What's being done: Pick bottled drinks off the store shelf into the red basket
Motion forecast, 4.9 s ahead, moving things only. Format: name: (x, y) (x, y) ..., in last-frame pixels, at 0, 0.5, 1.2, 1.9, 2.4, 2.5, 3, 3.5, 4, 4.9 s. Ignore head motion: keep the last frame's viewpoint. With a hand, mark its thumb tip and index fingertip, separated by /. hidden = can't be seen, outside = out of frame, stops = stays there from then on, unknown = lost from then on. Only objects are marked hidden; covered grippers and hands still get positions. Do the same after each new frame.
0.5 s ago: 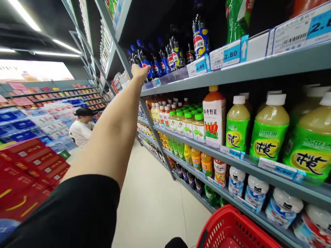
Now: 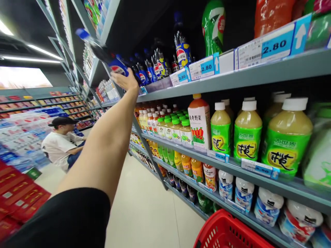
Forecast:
Pepsi bottle with blue cap: (108, 58) (199, 215) outside outside outside outside outside outside outside outside
left hand: (130, 67)/(141, 72) (212, 221)/(205, 207) outside outside outside/(258, 243) outside/(258, 244) (236, 245)/(252, 237) (232, 243)/(249, 240) outside (232, 242)/(252, 243)

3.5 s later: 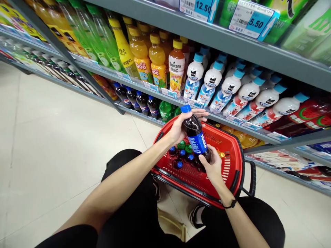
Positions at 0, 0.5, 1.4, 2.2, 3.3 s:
Pepsi bottle with blue cap: (197, 136) (199, 138) (202, 134) (204, 156) (191, 159)
left hand: (192, 113)/(205, 112) (193, 115)/(207, 115) (192, 111)/(207, 112) (210, 155)/(207, 147) (191, 170)/(192, 166)
right hand: (199, 154)/(204, 146) (200, 154)/(215, 146) (209, 150)/(207, 146) (211, 150)/(209, 157) (210, 148)/(211, 154)

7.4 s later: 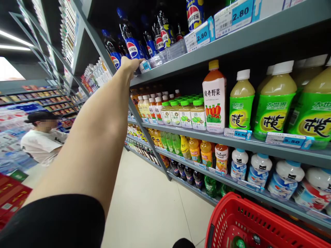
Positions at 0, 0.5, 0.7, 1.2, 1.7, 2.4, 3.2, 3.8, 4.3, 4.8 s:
Pepsi bottle with blue cap: (131, 41) (104, 39) (85, 37) outside outside outside outside outside outside outside

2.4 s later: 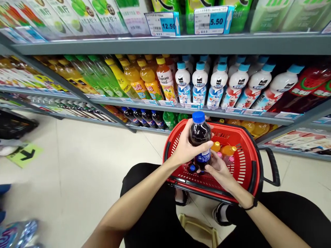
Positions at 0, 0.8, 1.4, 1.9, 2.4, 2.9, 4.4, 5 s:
Pepsi bottle with blue cap: (200, 141) (223, 150) (230, 161) (220, 158) (220, 156) (216, 153) (211, 173) (214, 174)
left hand: (214, 145)/(205, 120) (225, 159)/(225, 130) (230, 177)/(224, 141) (226, 173)/(222, 141) (224, 171)/(222, 140) (219, 165)/(218, 138) (209, 179)/(214, 174) (212, 167)/(211, 163)
right hand: (206, 165)/(204, 150) (218, 156)/(205, 169) unknown

